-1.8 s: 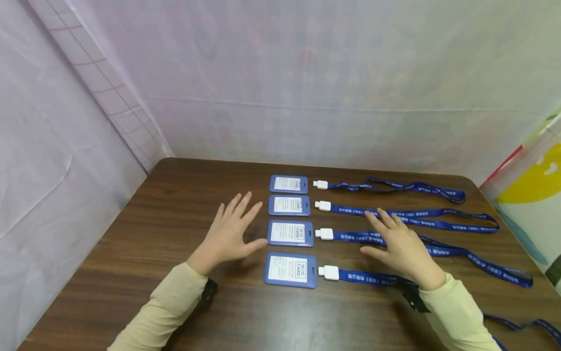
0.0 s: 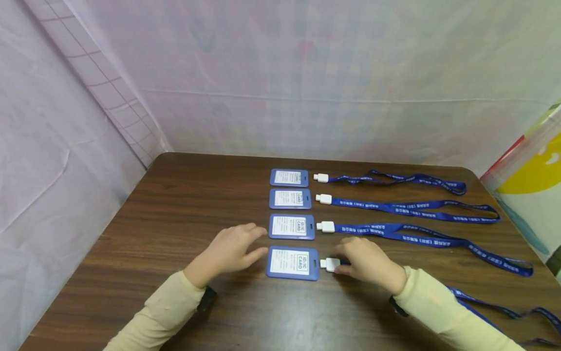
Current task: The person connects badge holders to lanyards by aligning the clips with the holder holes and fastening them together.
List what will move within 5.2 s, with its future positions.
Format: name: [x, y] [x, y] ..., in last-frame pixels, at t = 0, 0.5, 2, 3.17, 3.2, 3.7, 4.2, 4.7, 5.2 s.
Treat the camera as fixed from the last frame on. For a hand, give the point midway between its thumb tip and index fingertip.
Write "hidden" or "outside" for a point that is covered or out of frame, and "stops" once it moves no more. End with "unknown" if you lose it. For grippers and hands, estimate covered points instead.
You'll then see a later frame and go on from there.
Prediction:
blue lanyard with white clip: [458, 294] [451, 291] [443, 289] stops
left hand: [265, 242] [273, 246] [278, 265] stops

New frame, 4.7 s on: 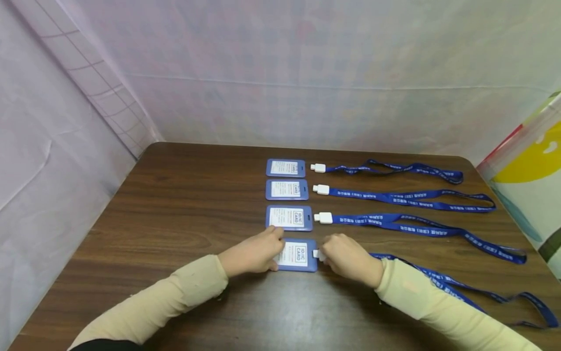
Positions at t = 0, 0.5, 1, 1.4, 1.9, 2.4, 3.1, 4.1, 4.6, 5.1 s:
blue lanyard with white clip: [439, 279] [439, 279] [440, 277] [367, 257] stops
left hand: [277, 260] [276, 260] [276, 256] [278, 238] [276, 229] [275, 229] [273, 224] [272, 212] [269, 222] [268, 224]
right hand: [327, 258] [326, 257] [321, 256] [323, 245] [324, 227] [324, 220] stops

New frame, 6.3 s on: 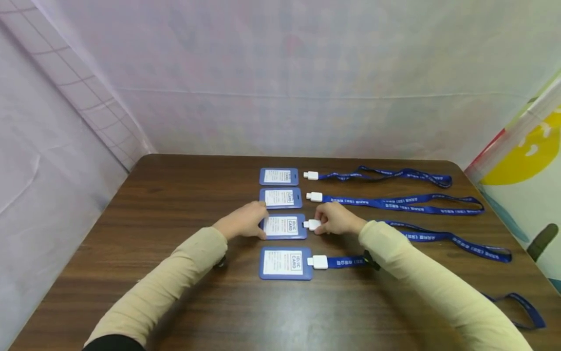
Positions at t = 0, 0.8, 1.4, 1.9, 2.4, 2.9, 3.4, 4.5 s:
left hand: [263, 232] [262, 233] [262, 233] [263, 232] [265, 224] [261, 210] [255, 205] [255, 205]
right hand: [314, 228] [313, 227] [311, 227] [312, 227] [315, 223] [323, 212] [324, 204] [315, 198]

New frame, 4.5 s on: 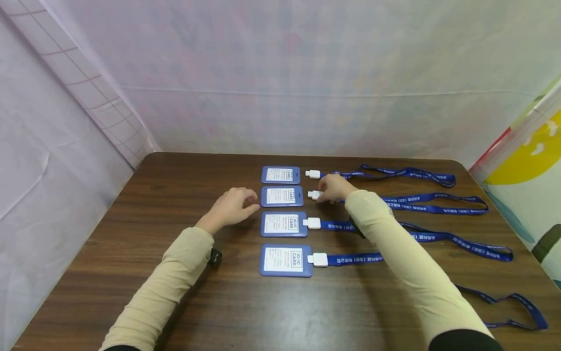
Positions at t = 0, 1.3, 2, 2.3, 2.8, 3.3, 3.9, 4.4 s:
left hand: [257, 203] [266, 194] [267, 199] stops

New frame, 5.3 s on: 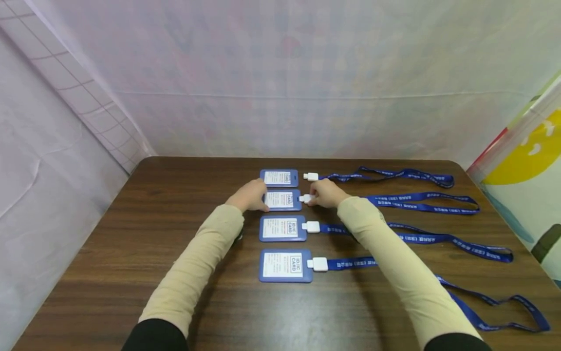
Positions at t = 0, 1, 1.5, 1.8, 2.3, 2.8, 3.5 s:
left hand: [264, 206] [264, 206] [263, 205] [263, 205] [263, 205] [262, 205] [264, 193]

